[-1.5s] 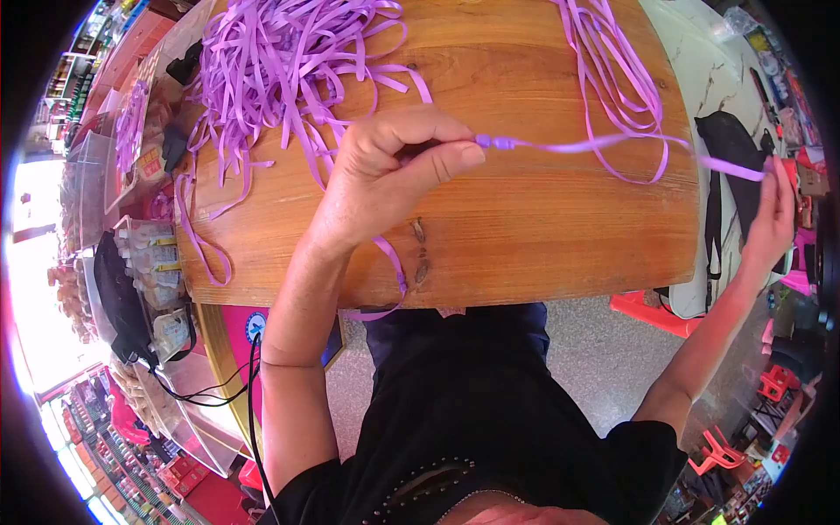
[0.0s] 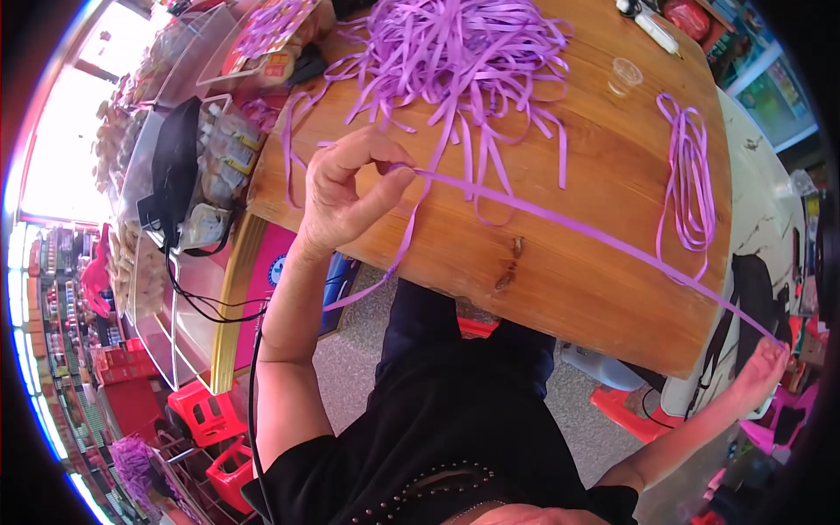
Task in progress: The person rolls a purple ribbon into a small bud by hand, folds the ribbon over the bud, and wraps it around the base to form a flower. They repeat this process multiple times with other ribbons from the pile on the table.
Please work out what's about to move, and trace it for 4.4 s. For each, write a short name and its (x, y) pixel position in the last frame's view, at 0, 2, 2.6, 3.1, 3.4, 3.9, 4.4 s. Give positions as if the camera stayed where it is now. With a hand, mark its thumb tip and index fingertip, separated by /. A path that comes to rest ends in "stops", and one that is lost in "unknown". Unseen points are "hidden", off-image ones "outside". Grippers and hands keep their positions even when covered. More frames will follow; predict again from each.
purple ribbon with clasp: (584, 231) (558, 246) (567, 240) (562, 243) (564, 246) (576, 249) (574, 243)
left hand: (405, 177)/(404, 172) (549, 235)/(549, 230) (558, 253)/(554, 241) (558, 254)/(553, 252) (552, 256)/(550, 261) (567, 252)/(567, 267) (563, 244)/(565, 263)
right hand: (782, 355)/(785, 341) (581, 241)/(584, 217) (572, 246)/(578, 227) (568, 249)/(572, 231) (569, 254)/(574, 235) (579, 256)/(581, 239) (578, 249)/(581, 234)

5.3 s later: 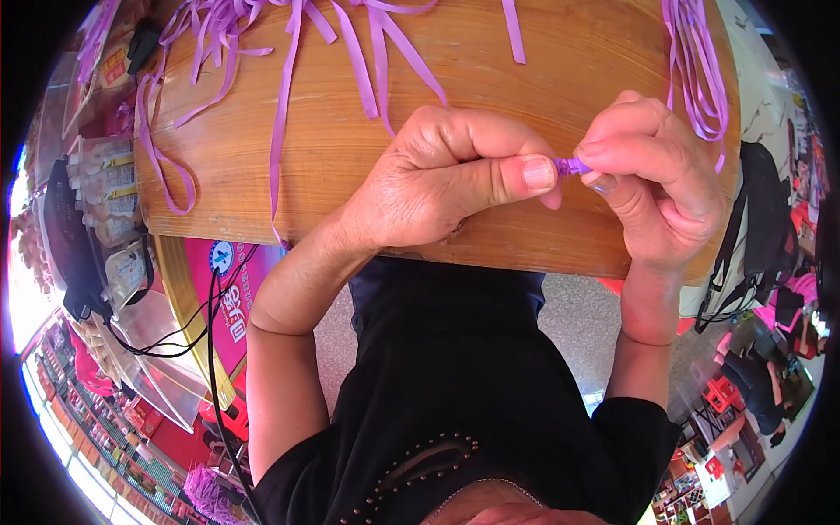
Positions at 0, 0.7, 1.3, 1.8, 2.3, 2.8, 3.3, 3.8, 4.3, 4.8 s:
purple ribbon with clasp: (570, 167) (561, 161) (553, 164) (578, 152) (563, 147) (698, 159) (718, 99) (713, 58) hidden hidden
purple ribbon with clasp: hidden hidden hidden hidden hidden hidden hidden outside outside (651, 73)
left hand: (553, 169)/(553, 192) (547, 178)/(539, 175) (545, 182)/(531, 174) (551, 176)/(545, 178) (538, 197)/(548, 160) (515, 83)/(517, 50) (514, 66)/(508, 49) (524, 118)/(488, 73) (471, 23)/outside (654, 117)/(640, 71)
right hand: (577, 188)/(587, 154) (574, 169)/(581, 147) (560, 178)/(571, 155) (574, 200)/(579, 106) (580, 170)/(580, 112) (783, 137)/(778, 107) outside outside unknown

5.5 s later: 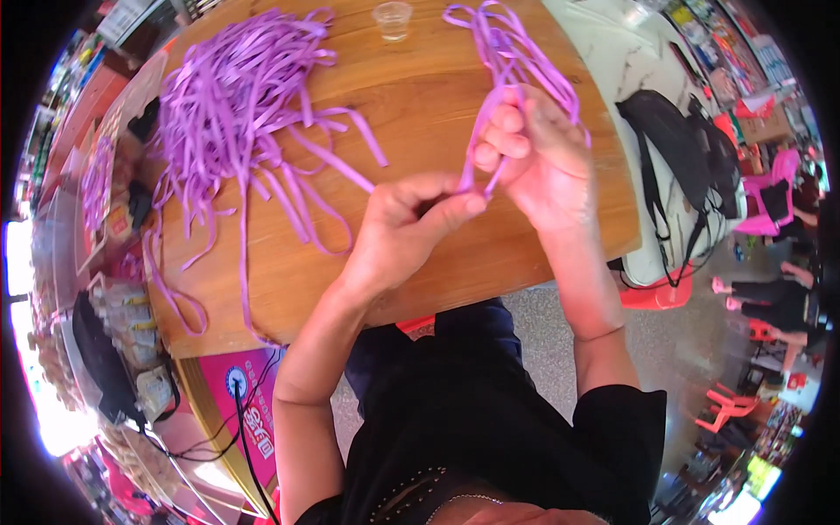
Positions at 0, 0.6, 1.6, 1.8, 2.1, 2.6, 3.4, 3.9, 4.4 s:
purple ribbon with clasp: (470, 171) (470, 152) (392, 169) (462, 176) (482, 177) (456, 174) (453, 179) (447, 169) (462, 171)
left hand: (480, 204)/(479, 199) (355, 174)/(363, 160) (492, 171)/(488, 166) (492, 172)/(487, 168) (505, 178)/(502, 173) (491, 170)/(489, 160) (480, 172)/(481, 168) (481, 165)/(474, 159) (488, 170)/(485, 163)
right hand: (545, 104)/(512, 87) (542, 119)/(537, 93) (512, 177)/(500, 148) (530, 174)/(522, 157) (528, 212)/(519, 196) (508, 169)/(496, 144) (508, 172)/(495, 150) (506, 167)/(508, 142) (503, 161)/(498, 155)

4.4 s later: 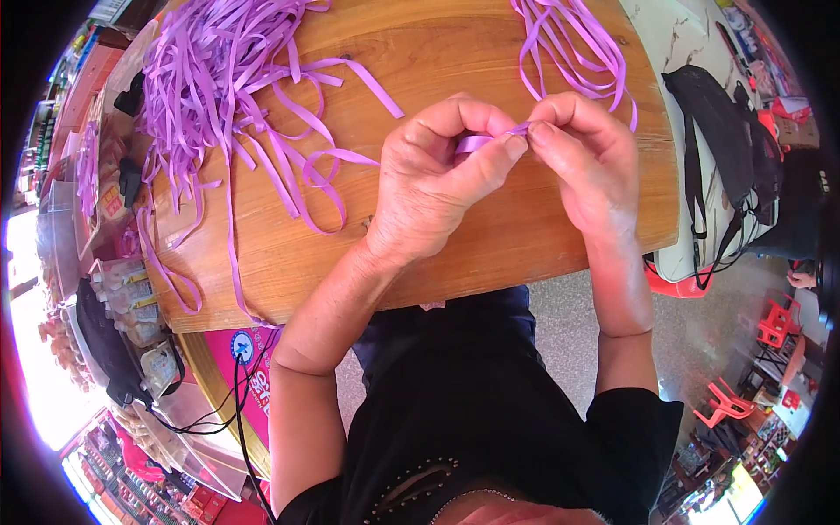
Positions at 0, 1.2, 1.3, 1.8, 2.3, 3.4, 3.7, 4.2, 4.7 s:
purple ribbon with clasp: (479, 140) (508, 122) (510, 125) (522, 130) (512, 122) (523, 129) (502, 141) (529, 135) (521, 131)
left hand: (514, 142)/(510, 133) (496, 139)/(499, 120) (499, 143)/(503, 126) (511, 150)/(516, 135) (501, 136)/(506, 123) (515, 144)/(517, 123) (524, 153)/(522, 126) (514, 145)/(509, 130) (506, 138)/(505, 126)
right hand: (533, 131)/(527, 123) (523, 137)/(527, 121) (525, 143)/(530, 125) (531, 138)/(547, 137) (525, 134)/(536, 116) (538, 144)/(545, 134) (542, 142)/(552, 135) (555, 133)/(568, 122) (579, 117)/(592, 86)

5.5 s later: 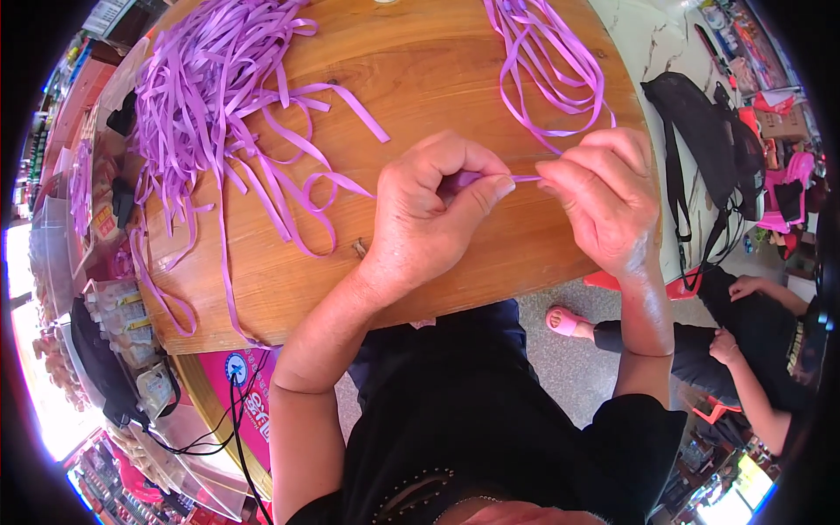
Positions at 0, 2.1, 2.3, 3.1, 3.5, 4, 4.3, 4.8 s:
purple ribbon with clasp: (470, 180) (468, 171) (537, 162) (469, 162) (464, 165) (468, 171) (506, 167) (498, 165)
left hand: (498, 182)/(495, 178) (485, 157)/(478, 127) (518, 170)/(517, 156) (500, 162)/(499, 152) (497, 158)/(494, 146) (504, 167)/(502, 154) (499, 162)/(507, 162) (499, 160)/(499, 154)
right hand: (549, 186)/(553, 171) (540, 178)/(531, 162) (554, 167)/(554, 144) (531, 209)/(524, 193) (522, 168)/(506, 140) (518, 171)/(516, 144) (511, 188)/(506, 151) (527, 165)/(511, 143)

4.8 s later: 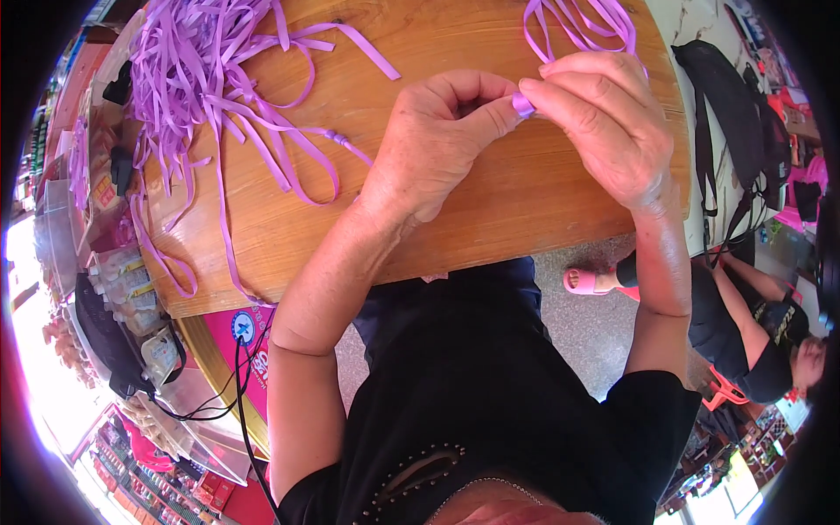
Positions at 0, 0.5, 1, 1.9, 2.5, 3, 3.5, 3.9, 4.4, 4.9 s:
purple ribbon with clasp: (522, 105) (487, 104) (533, 98) (535, 95) (488, 134) (490, 141) (464, 129) (479, 142) (478, 147) (538, 133)
left hand: (523, 100)/(522, 95) (517, 102)/(514, 92) (525, 105)/(528, 98) (527, 111)/(530, 96) (543, 130)/(547, 124) (547, 132)/(547, 131) (533, 117)/(523, 128) (541, 136)/(541, 144) (540, 135)/(540, 145) (560, 144)/(548, 132)
right hand: (554, 108)/(538, 80) (541, 110)/(546, 90) (545, 104)/(542, 99) (555, 116)/(556, 98) (567, 107)/(571, 102) (564, 143)/(560, 86) (632, 141)/(633, 121) (569, 176)/(583, 100) (554, 158)/(562, 123) (658, 122)/(652, 116)

